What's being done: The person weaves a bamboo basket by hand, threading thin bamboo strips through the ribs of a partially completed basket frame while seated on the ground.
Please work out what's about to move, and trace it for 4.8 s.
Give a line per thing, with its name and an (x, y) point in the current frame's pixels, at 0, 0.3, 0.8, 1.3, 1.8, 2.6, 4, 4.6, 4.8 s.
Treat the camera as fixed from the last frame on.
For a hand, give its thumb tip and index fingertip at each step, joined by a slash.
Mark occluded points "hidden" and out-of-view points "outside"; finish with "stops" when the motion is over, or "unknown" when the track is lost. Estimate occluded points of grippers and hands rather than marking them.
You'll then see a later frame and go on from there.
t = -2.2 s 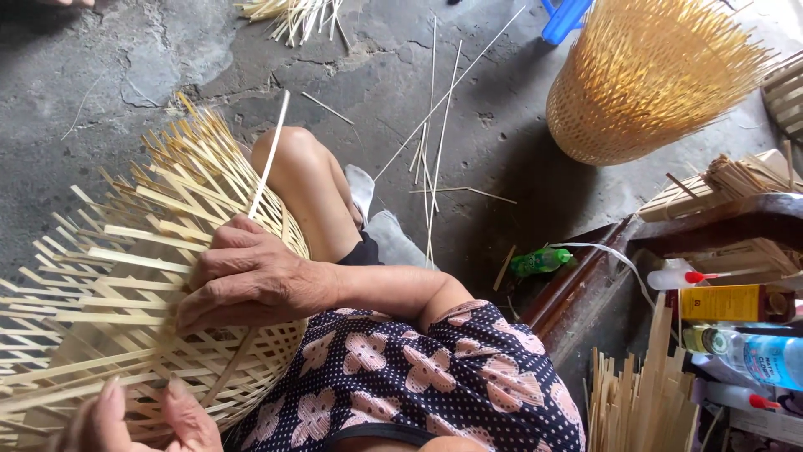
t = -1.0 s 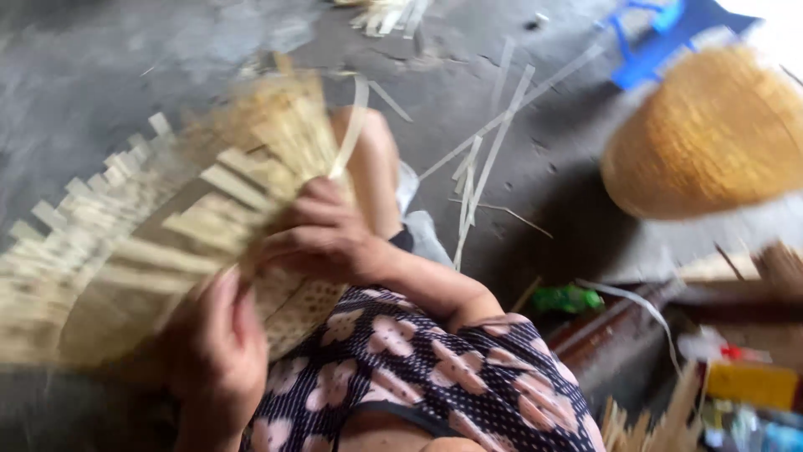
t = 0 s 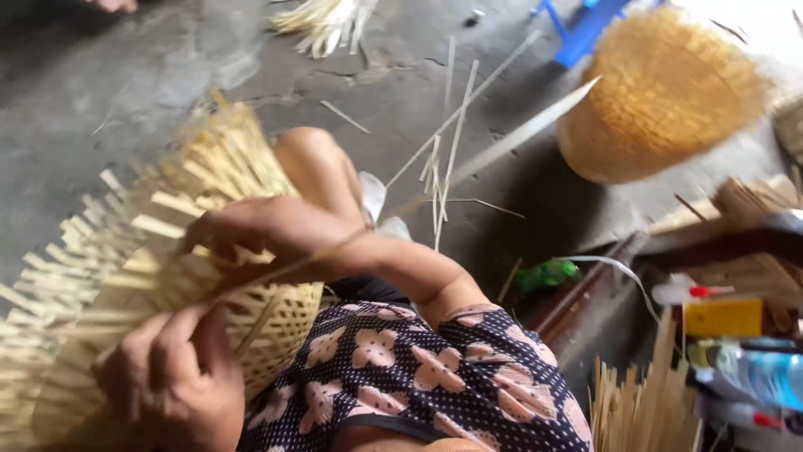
partly woven pale bamboo basket: (157, 289) (181, 274) (186, 278) (182, 282) (179, 282) (191, 278) stops
long thin bamboo weaving strip: (408, 207) (429, 234) (401, 217) (411, 214) (273, 245) (308, 170) (288, 158) stops
left hand: (212, 309)/(206, 318) (216, 322)/(202, 326) (211, 332)/(203, 332) (241, 324)/(210, 334) (200, 327)/(202, 324) (225, 311)/(194, 326) (216, 348)/(205, 345) (291, 323)/(237, 303) (286, 324)/(231, 297)
right hand: (222, 282)/(210, 256) (215, 294)/(177, 258) (214, 313)/(191, 293) (238, 313)/(221, 305) (266, 330)/(247, 323) (247, 273)/(239, 258) (254, 283)/(249, 269) (258, 277)/(249, 267) (257, 276)/(250, 264)

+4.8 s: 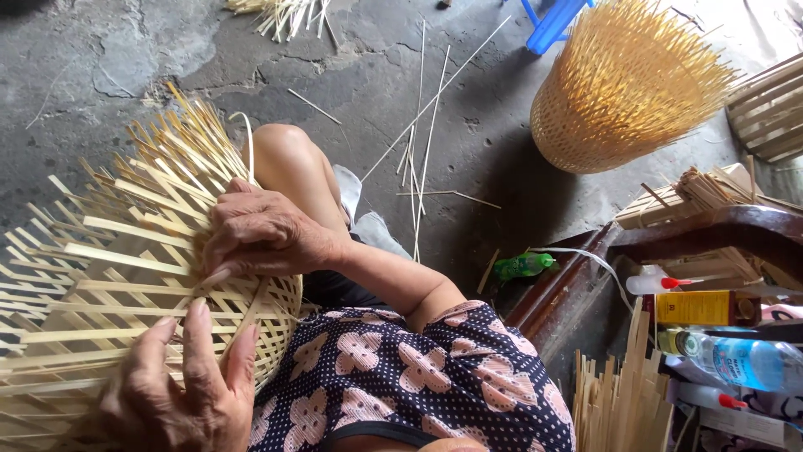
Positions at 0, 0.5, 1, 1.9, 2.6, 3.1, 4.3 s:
partly woven pale bamboo basket: (151, 286) (129, 277) (117, 343) (147, 283) (143, 297) (138, 303) (145, 299)
long thin bamboo weaving strip: (251, 153) hidden hidden (270, 144) (264, 144) (256, 144) (257, 145)
left hand: (257, 329)/(193, 305) (150, 344)/(124, 342) (82, 372)/(34, 384) (66, 375)/(58, 374) (101, 363)/(28, 369) (96, 377)/(65, 372) (113, 352)/(73, 353)
right hand: (221, 282)/(214, 269) (249, 248)/(230, 243) (223, 254)/(237, 235) (235, 273)/(225, 257) (230, 275)/(224, 259) (224, 274)/(217, 259) (223, 277)/(214, 262)

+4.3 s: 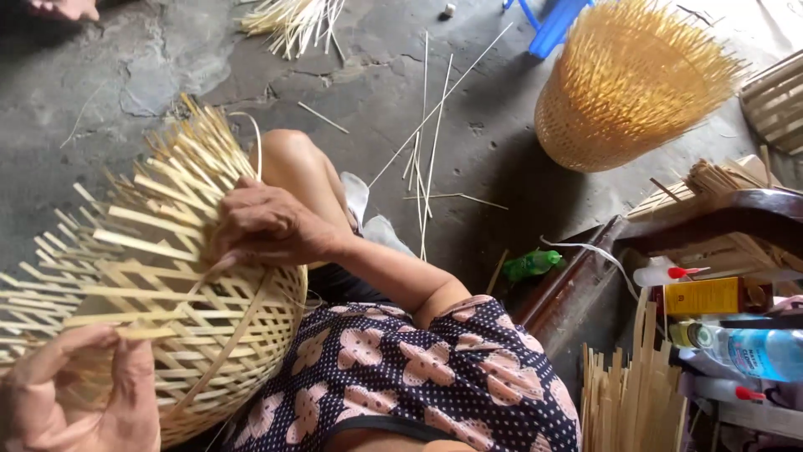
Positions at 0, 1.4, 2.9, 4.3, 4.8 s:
partly woven pale bamboo basket: (157, 295) (154, 292) (153, 294) (156, 294) (167, 283)
long thin bamboo weaving strip: (258, 151) (256, 153) (250, 156) (275, 175) (292, 182)
left hand: (128, 345)/(92, 345) (130, 342)/(100, 352) (190, 346)/(120, 351) unknown
right hand: (229, 274)/(221, 260) (222, 279)/(215, 268) (222, 284)/(216, 273) (248, 279)/(246, 251) (280, 171)/(256, 153)

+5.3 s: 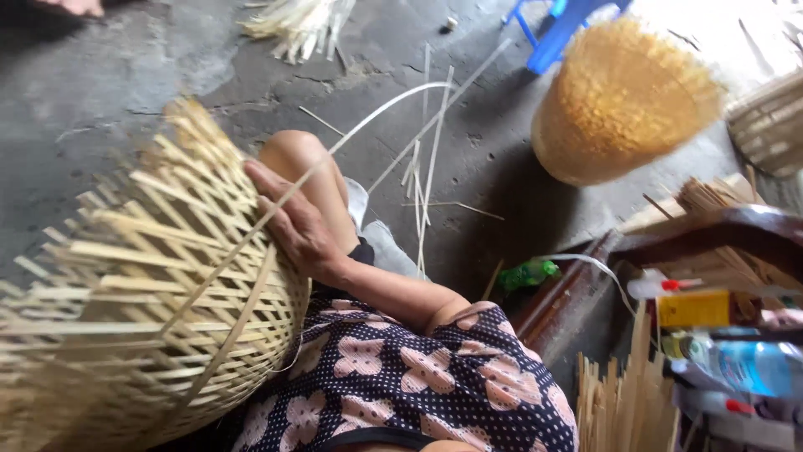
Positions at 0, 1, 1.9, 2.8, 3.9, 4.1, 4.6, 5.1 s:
partly woven pale bamboo basket: (157, 295) (113, 347) (152, 300) (147, 300) (144, 310) (146, 310) (145, 311) (152, 303)
long thin bamboo weaving strip: (307, 173) (302, 206) (430, 202) (411, 220) (386, 261) (389, 165) (291, 142) (270, 159)
left hand: (220, 404)/(191, 401) (185, 338)/(168, 329) (176, 354)/(166, 346) (183, 344)/(167, 339) (174, 352)/(154, 354) (170, 342)/(146, 345) (182, 336)/(151, 334) (167, 331)/(122, 347)
right hand: (261, 206)/(247, 170) (176, 305)/(148, 277) (150, 307)/(136, 268) (160, 314)/(124, 279) (206, 327)/(196, 327) (204, 341)/(186, 343) (185, 315)/(161, 290) (200, 294)/(183, 280)

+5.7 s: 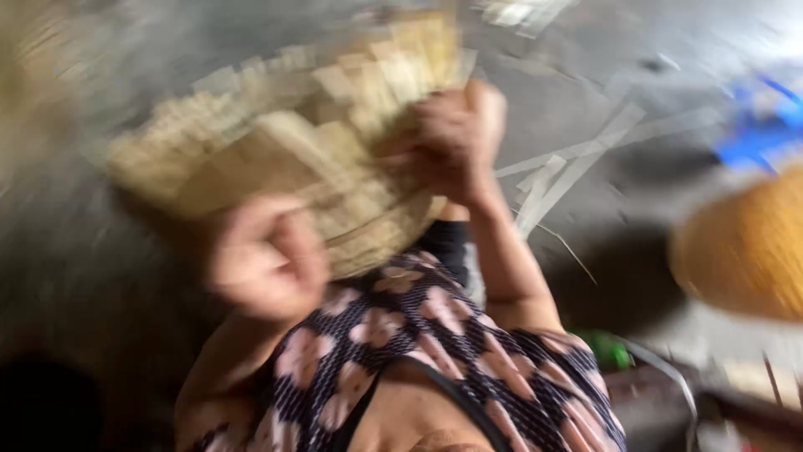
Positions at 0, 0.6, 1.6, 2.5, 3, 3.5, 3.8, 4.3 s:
partly woven pale bamboo basket: (320, 163) (299, 173) (298, 180) (349, 153) (323, 148) (275, 182) (269, 182) (324, 156)
left hand: (329, 220)/(314, 200) (351, 211)/(348, 205) (309, 204)/(288, 196) (284, 196)/(257, 180) (263, 173)/(244, 173) (304, 225)/(244, 209) (306, 217)/(245, 202) (243, 183)/(233, 175)
right hand: (396, 172)/(399, 159) (382, 154)/(395, 145) (371, 154)/(385, 147) (381, 164)/(376, 148) (375, 152)/(363, 143) (363, 162)/(372, 153) (362, 165)/(371, 158) (369, 162)/(363, 148)

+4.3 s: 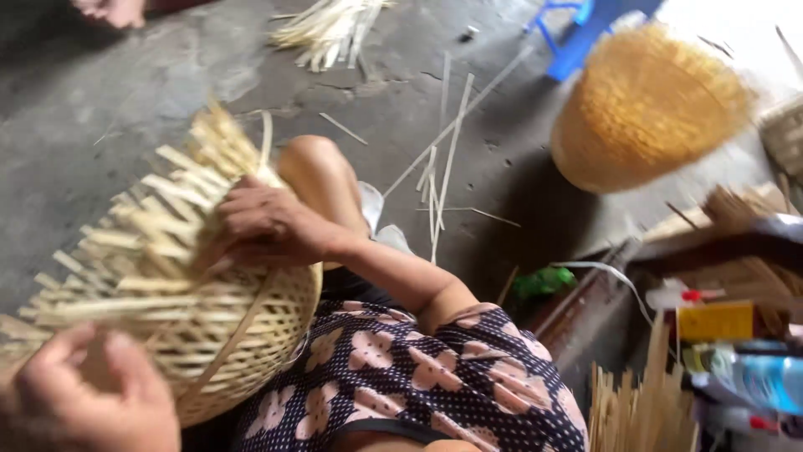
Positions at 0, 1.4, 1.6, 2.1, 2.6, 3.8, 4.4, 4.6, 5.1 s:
partly woven pale bamboo basket: (182, 282) (188, 288) (185, 289) (192, 287) (156, 279) (129, 322) (176, 289) (181, 286) (177, 292)
long thin bamboo weaving strip: (266, 141) (273, 154) (272, 152) (272, 155) hidden (319, 172) (364, 179) (380, 160) (384, 173)
left hand: (115, 352)/(98, 352) (134, 345)/(94, 342) (133, 347)/(104, 347) (137, 334)/(118, 337) (163, 292)/(107, 278) (212, 291)/(188, 293) (194, 300)/(186, 301) (194, 309)/(185, 314) (190, 317)/(176, 325)
right hand: (228, 264)/(215, 256) (225, 285)/(215, 275) (226, 285)/(215, 276) (226, 287)/(217, 273) (253, 239)/(245, 232) (216, 255)/(209, 233) (200, 281)/(177, 243) (206, 281)/(190, 257) (194, 291)/(173, 280)

